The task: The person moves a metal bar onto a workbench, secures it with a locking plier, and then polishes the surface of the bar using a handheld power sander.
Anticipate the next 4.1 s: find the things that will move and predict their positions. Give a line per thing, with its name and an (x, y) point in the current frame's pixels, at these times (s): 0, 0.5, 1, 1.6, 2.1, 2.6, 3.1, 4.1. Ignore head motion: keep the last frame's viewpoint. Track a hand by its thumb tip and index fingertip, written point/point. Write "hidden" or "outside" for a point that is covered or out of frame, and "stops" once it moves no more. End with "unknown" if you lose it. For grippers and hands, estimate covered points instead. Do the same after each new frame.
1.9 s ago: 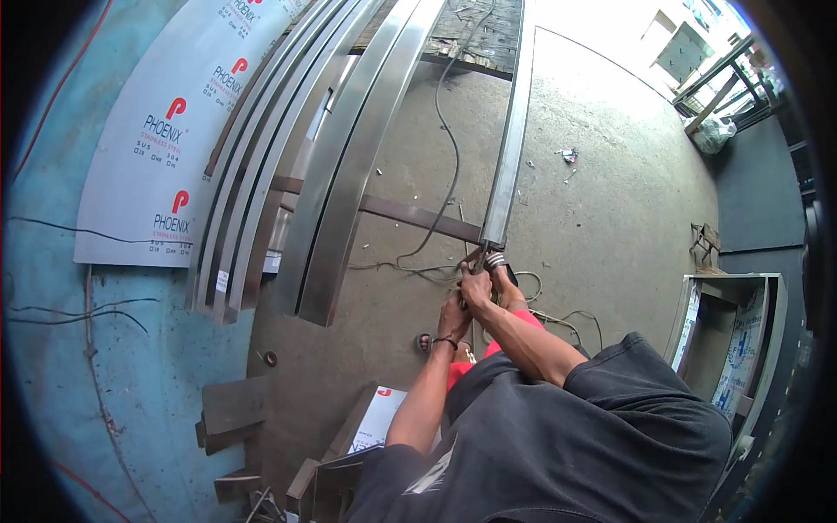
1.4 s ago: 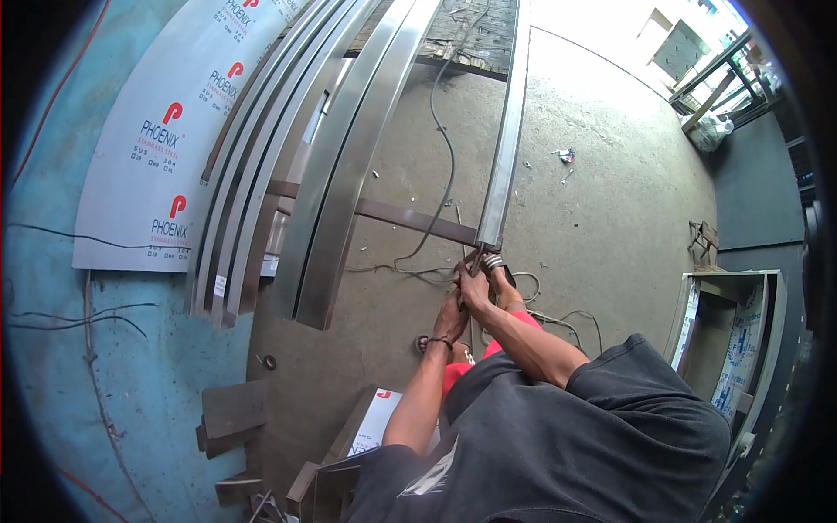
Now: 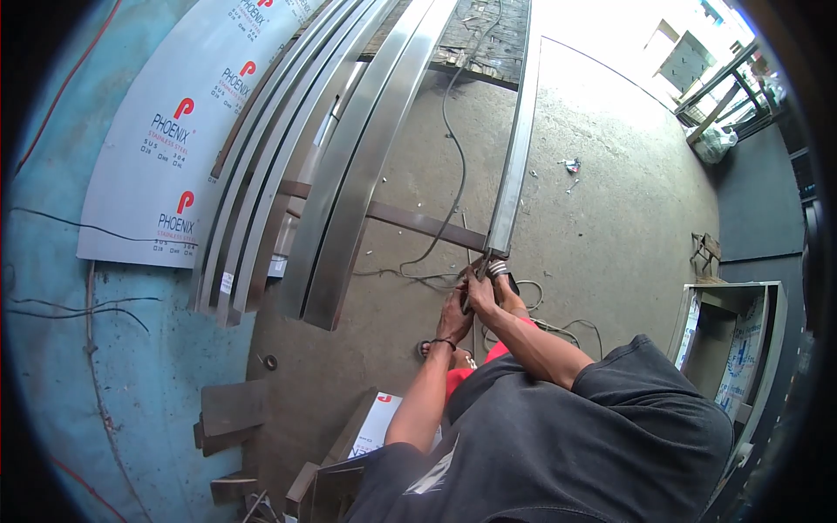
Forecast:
locking plier: (477, 273) (478, 272) (478, 272) (478, 273) (480, 271) (480, 272) (473, 285) (533, 264)
left hand: (476, 296)/(467, 279) (480, 299)/(470, 286) (482, 302)/(471, 288) (483, 304)/(470, 292) (480, 305)/(469, 293) (477, 305)/(468, 298) (478, 317)/(463, 300) (486, 216)/(463, 207)
right hand: (467, 262)/(464, 276) (469, 263)/(465, 281) (469, 263)/(468, 281) (470, 265)/(469, 286) (468, 267)/(469, 283) (473, 268)/(472, 281) (469, 288)/(473, 289) (571, 226)/(575, 233)

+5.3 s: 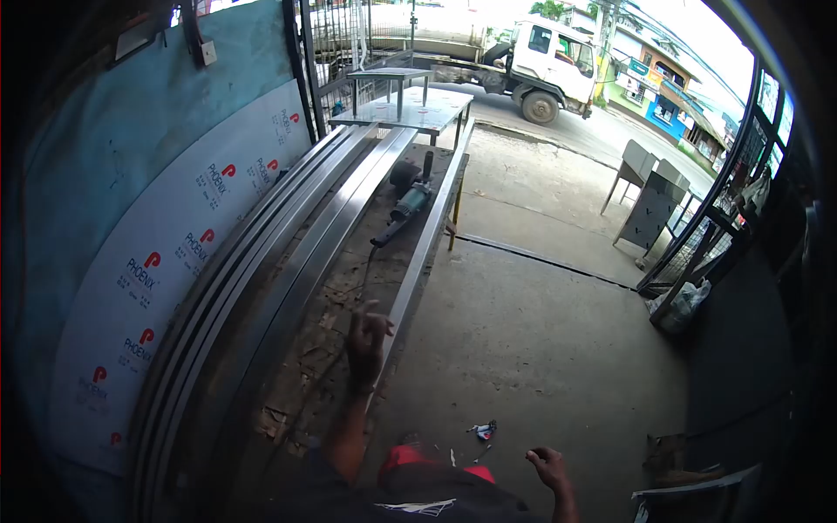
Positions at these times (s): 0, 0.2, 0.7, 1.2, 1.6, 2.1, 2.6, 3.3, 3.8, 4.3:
green handheld drum sander: (411, 201) (411, 201) (411, 201) (407, 208) (410, 197) (414, 181) (441, 133) (444, 143) (430, 144) hidden
left hand: (383, 318)/(379, 302) (405, 254)/(394, 239) (405, 228)/(388, 218) (404, 235)/(384, 223) (401, 241)/(381, 232) (397, 238)/(379, 224) (429, 177)/(416, 161) (438, 179)/(429, 155) (403, 355)/(398, 377) unknown
right hand: (527, 451)/(529, 449) (534, 413)/(535, 414) (558, 256)/(555, 259) (457, 152)/(457, 145) (420, 154)/(419, 151) (416, 145)/(422, 151) (446, 114)/(446, 109) (459, 90)/(457, 96) (454, 73)/(459, 75) unknown

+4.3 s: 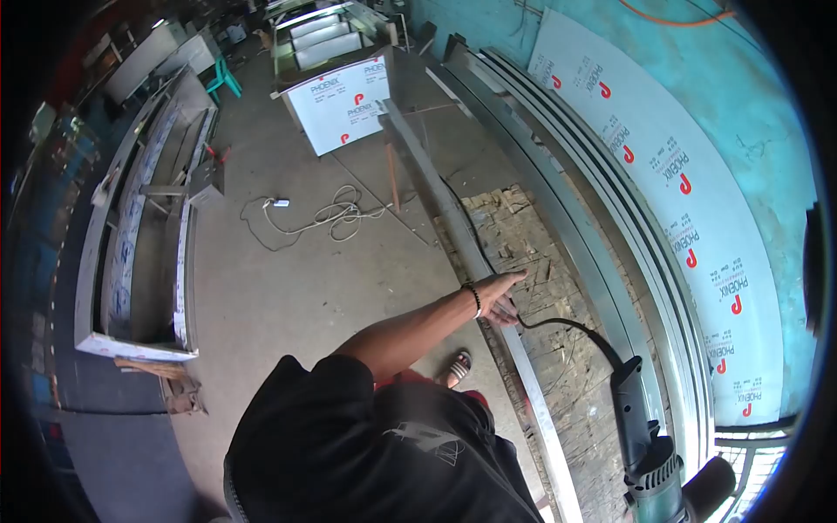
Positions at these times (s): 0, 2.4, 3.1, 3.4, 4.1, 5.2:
green handheld drum sander: hidden (513, 342) (446, 519) outside outside outside

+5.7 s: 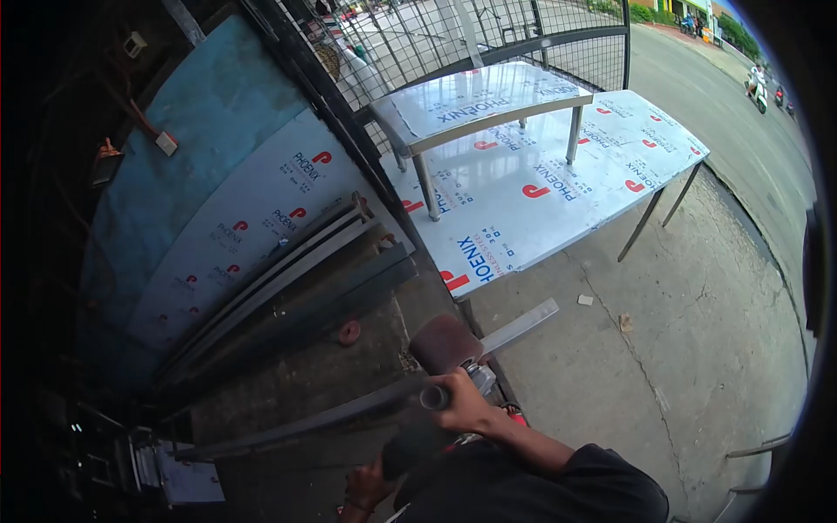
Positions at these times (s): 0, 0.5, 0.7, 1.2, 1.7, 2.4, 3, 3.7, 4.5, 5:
green handheld drum sander: (425, 429) (428, 426) (435, 427) (452, 414) (501, 385) (457, 409) (503, 389) (523, 379) (520, 365) (514, 364)
left hand: (398, 474)/(381, 452) (378, 462)/(371, 445) (385, 461)/(380, 445) (399, 449)/(393, 429) (435, 425)/(434, 397) (399, 451)/(391, 422) (443, 429)/(437, 403) (460, 421)/(455, 393) (464, 411)/(453, 388) (459, 411)/(442, 383)
right hand: (424, 404)/(419, 392) (444, 382)/(460, 390) (453, 390)/(456, 382) (469, 366)/(484, 376) (523, 325)/(537, 337) (481, 358)/(489, 358) (532, 332)/(542, 340) (553, 323)/(564, 333) (550, 300)/(550, 302) (543, 299)/(543, 300)

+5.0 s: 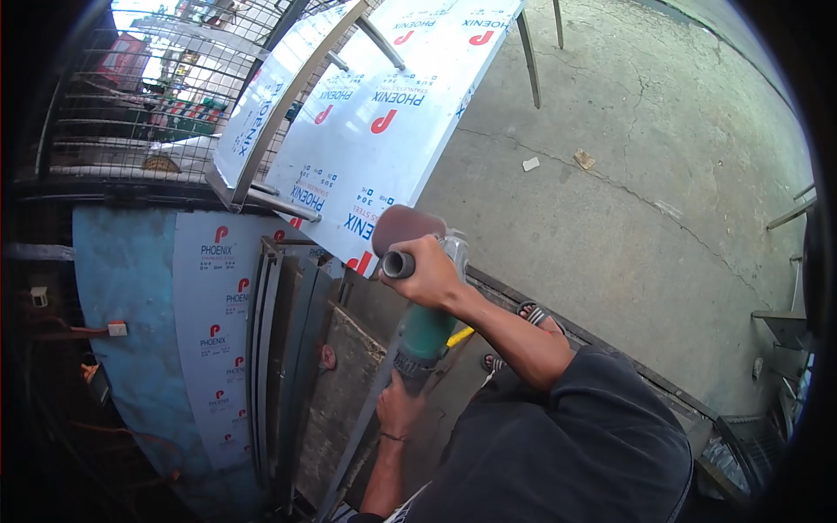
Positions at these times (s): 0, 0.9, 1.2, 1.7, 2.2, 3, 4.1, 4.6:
green handheld drum sander: (428, 327) (395, 351) (416, 363) (432, 374) (495, 354) (486, 352) (421, 386) (411, 361)
long steel bar: (369, 405) (369, 405) (369, 405) (369, 405) (344, 446) (347, 453) (357, 411) (357, 411)
left hand: (423, 385)/(394, 370) (403, 401)/(372, 384) (423, 415)/(401, 394) (435, 415)/(410, 389) (409, 360)/(369, 349) (419, 346)/(393, 333) (428, 425)/(408, 407) (406, 411)/(384, 393)
right hand: (383, 270)/(390, 265) (340, 317)/(358, 310) (376, 322)/(402, 322) (415, 346)/(445, 347) (525, 295)/(534, 297) (512, 302)/(519, 294) (375, 368)/(401, 369) (364, 318)/(386, 317)

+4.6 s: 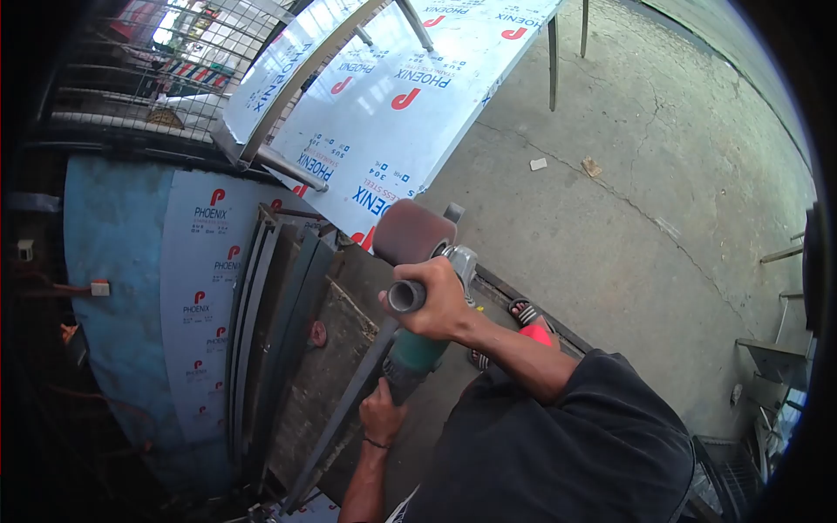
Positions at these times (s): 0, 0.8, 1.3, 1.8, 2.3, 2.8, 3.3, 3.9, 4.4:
green handheld drum sander: (420, 343) (434, 316) (424, 323) (407, 337) (425, 318) (432, 297) (429, 299) (433, 283) (443, 294)
left hand: (403, 396)/(381, 375) (417, 374)/(390, 354) (410, 378)/(382, 364) (398, 393)/(372, 375) (406, 389)/(383, 368) (408, 378)/(381, 353) (405, 380)/(377, 359) (402, 369)/(379, 349) (412, 373)/(387, 350)
right hand: (386, 291)/(410, 292) (408, 257)/(410, 245) (395, 257)/(412, 256) (368, 286)/(396, 287) (390, 242)/(418, 242) (405, 209)/(431, 215) (406, 209)/(426, 213) (408, 193)/(429, 198) (420, 202)/(444, 209)

